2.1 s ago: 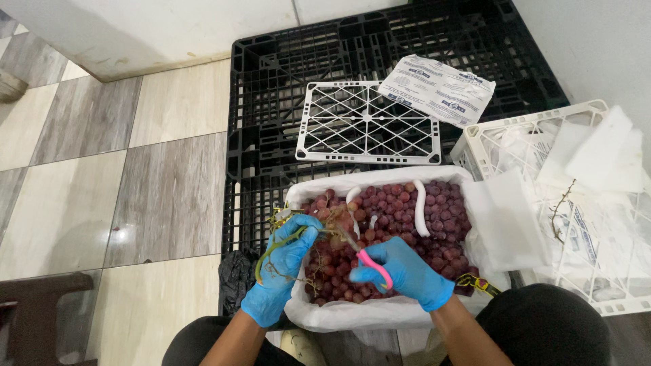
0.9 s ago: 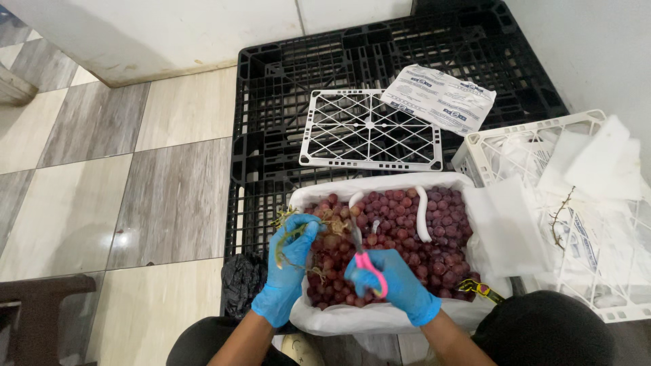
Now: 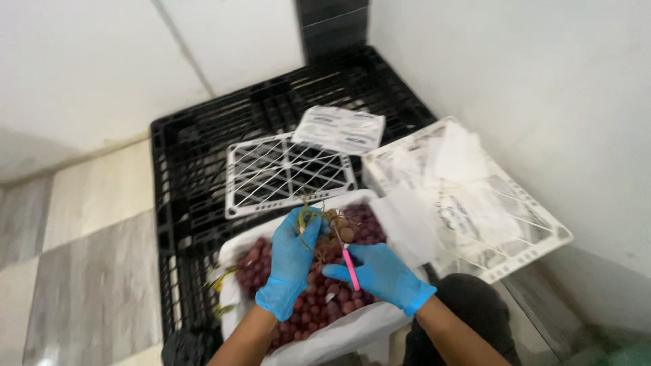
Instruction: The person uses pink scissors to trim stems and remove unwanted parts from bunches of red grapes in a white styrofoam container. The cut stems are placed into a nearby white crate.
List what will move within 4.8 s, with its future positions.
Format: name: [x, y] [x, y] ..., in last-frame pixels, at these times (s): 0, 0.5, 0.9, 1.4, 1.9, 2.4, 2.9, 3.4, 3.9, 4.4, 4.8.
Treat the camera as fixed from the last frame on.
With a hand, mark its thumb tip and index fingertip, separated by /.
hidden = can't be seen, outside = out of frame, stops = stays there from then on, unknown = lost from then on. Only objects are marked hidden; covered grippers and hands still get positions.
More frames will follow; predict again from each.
pink scissors: [347, 255] [409, 232] [429, 235] [516, 235] [325, 280] [302, 290] [302, 308] [301, 304] [304, 292] [290, 296] [292, 288]
red grape bunch with green stem: [321, 224] [395, 207] [420, 205] [389, 189] [258, 243] [228, 282] [237, 276] [252, 272] [242, 272] [242, 267] [245, 267]
left hand: [317, 219]/[321, 218] [388, 204]/[392, 199] [416, 202]/[418, 195] [378, 183]/[380, 175] [248, 236]/[250, 230] [223, 280]/[227, 272] [236, 277]/[242, 268] [251, 273]/[255, 256] [236, 266]/[242, 259] [236, 261]/[240, 256] [246, 265]/[249, 255]
right hand: [328, 271]/[355, 272] [393, 240]/[404, 249] [413, 238]/[418, 245] [512, 227]/[487, 228] [315, 303]/[322, 306] [306, 311]/[301, 320] [299, 334]/[306, 331] [294, 333]/[321, 315] [292, 314]/[313, 314] [291, 287]/[287, 324] [303, 273]/[290, 316]

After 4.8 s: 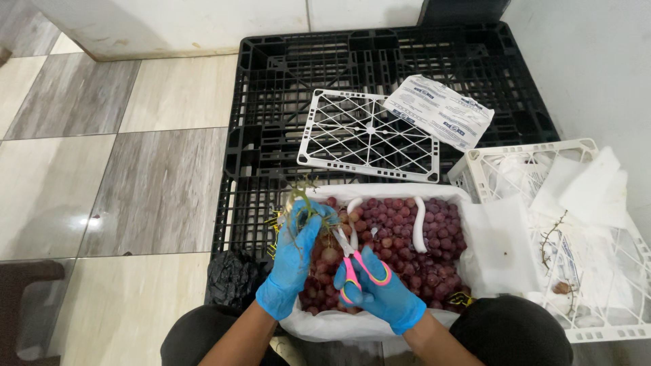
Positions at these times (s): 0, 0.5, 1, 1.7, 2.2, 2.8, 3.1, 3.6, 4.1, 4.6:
pink scissors: [353, 258] [358, 260] [352, 273] [357, 266] [357, 269] [367, 272] [358, 273] [355, 259] [362, 256] [355, 270]
left hand: [317, 220]/[322, 210] [315, 220]/[310, 201] [313, 216]/[315, 209] [317, 224]/[318, 213] [314, 222]/[315, 210] [306, 218]/[307, 213] [299, 217]/[301, 212] [309, 225]/[310, 217] [307, 217]/[307, 209] [299, 215]/[299, 209]
right hand: [370, 249]/[342, 283] [359, 261]/[349, 283] [342, 276]/[339, 294] [339, 278]/[356, 288] [343, 295]/[371, 278] [355, 292]/[367, 293] [350, 288]/[355, 297] [343, 271]/[343, 276] [344, 272]/[358, 274] [345, 287]/[349, 292]

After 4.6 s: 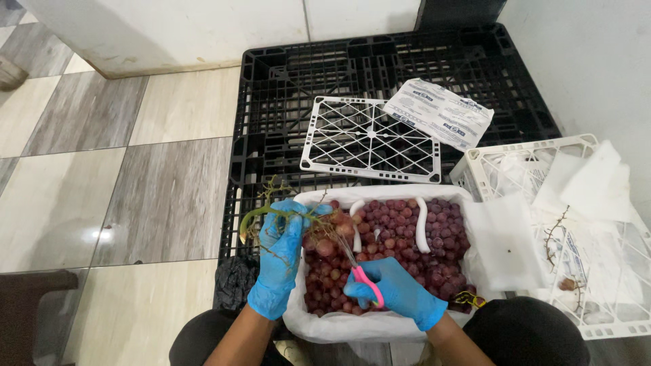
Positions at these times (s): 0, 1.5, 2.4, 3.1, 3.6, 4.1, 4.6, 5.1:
pink scissors: [358, 271] [350, 266] [349, 271] [354, 273] [363, 272] [354, 287] [348, 280] [353, 273]
red grape bunch with green stem: [310, 223] [312, 225] [288, 221] [291, 229] [325, 223] [317, 223] [314, 214] [327, 217]
left hand: [301, 218]/[301, 212] [306, 223]/[308, 218] [273, 217]/[279, 209] [295, 229]/[291, 218] [312, 224]/[314, 211] [308, 215]/[308, 205] [309, 212]/[306, 204] [321, 219]/[318, 212]
right hand: [348, 289]/[353, 294] [339, 290]/[365, 271] [340, 285]/[342, 291] [348, 295]/[349, 300] [353, 291]/[361, 296] [346, 308]/[347, 315] [340, 293]/[341, 304] [337, 289]/[356, 291]

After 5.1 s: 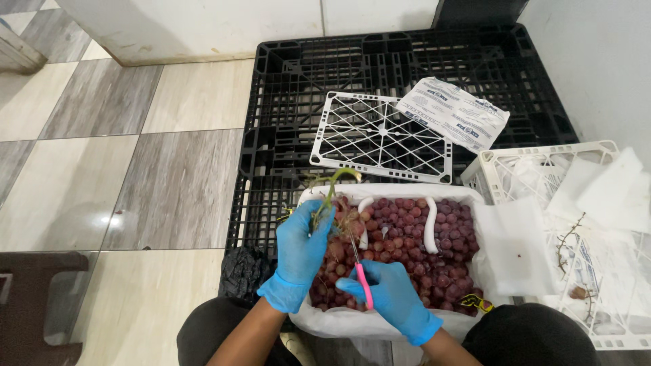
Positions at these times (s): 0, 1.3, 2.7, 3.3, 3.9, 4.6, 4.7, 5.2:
red grape bunch with green stem: [336, 211] [330, 219] [335, 218] [320, 209] [325, 213] [321, 213] [316, 209] [316, 209]
left hand: [329, 214]/[327, 206] [321, 213]/[324, 202] [336, 220]/[340, 216] [321, 207]/[325, 206] [326, 212]/[329, 210] [323, 210]/[327, 204] stops
right hand: [342, 284]/[360, 287] [350, 279]/[364, 286] [350, 309]/[376, 286] [350, 304]/[378, 285] [349, 292]/[371, 269] [347, 293]/[378, 280] [349, 294]/[377, 280] [345, 289]/[373, 271]

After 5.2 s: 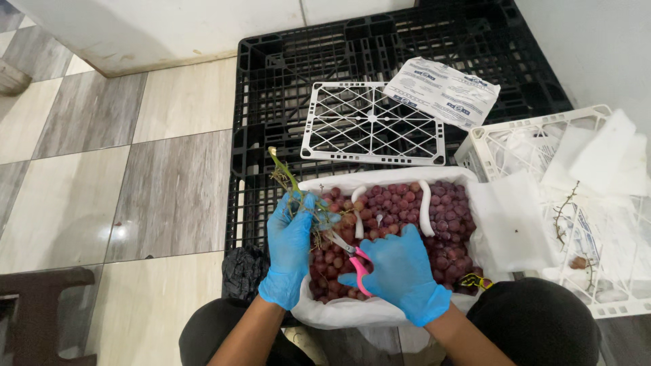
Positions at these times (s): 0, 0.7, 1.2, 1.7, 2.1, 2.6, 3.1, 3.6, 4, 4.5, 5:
pink scissors: [354, 254] [359, 251] [358, 259] [354, 249] [409, 233] [627, 234] [612, 250] [603, 223] [395, 197] [400, 198] [426, 185]
red grape bunch with green stem: [307, 203] [305, 200] [305, 199] [302, 197] [369, 156] [635, 158] outside [524, 125] [330, 174] [330, 186] [353, 187]
left hand: [310, 202]/[314, 194] [306, 200]/[311, 194] [307, 199]/[312, 197] [305, 201]/[308, 197] [374, 171]/[377, 172] [646, 150]/[641, 157] outside [521, 120]/[525, 127] [321, 156]/[332, 163] [329, 179]/[337, 176] [296, 202]/[352, 193]
right hand: [343, 281]/[370, 260] [348, 278]/[373, 254] [351, 279]/[373, 260] [341, 275]/[369, 252] [395, 249]/[427, 240] [593, 249]/[645, 255] [579, 262]/[625, 272] [556, 238]/[543, 219] [373, 220]/[370, 200] [375, 218]/[380, 198] [392, 205]/[399, 184]

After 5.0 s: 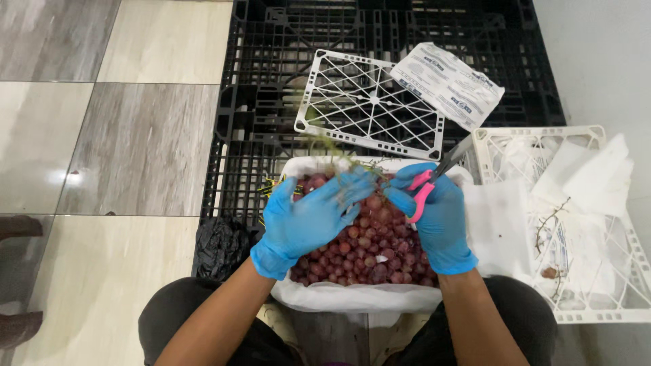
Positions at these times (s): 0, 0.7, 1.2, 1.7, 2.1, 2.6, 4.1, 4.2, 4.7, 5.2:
pink scissors: [429, 181] [360, 222] [352, 242] [343, 237] [344, 243] [351, 235] [349, 252] [349, 250] [347, 247] [350, 234]
red grape bunch with green stem: [356, 173] [323, 193] [286, 175] [301, 176] [304, 175] [304, 170] [299, 161] [304, 162] [301, 162] [295, 156]
left hand: [295, 180]/[356, 179] [338, 216]/[344, 204] [288, 188]/[306, 174] [315, 200]/[322, 187] [315, 198]/[322, 184] [312, 197]/[323, 184] [307, 192]/[321, 190] [311, 196]/[323, 188] [310, 192]/[319, 178] [305, 189]/[317, 179]
right hand: [391, 196]/[402, 176] [340, 225]/[343, 206] [346, 264]/[343, 266] [330, 262]/[353, 233] [335, 267]/[357, 250] [343, 246]/[348, 262] [345, 276]/[353, 242] [352, 267]/[358, 243] [335, 272]/[362, 256] [343, 246]/[347, 261]

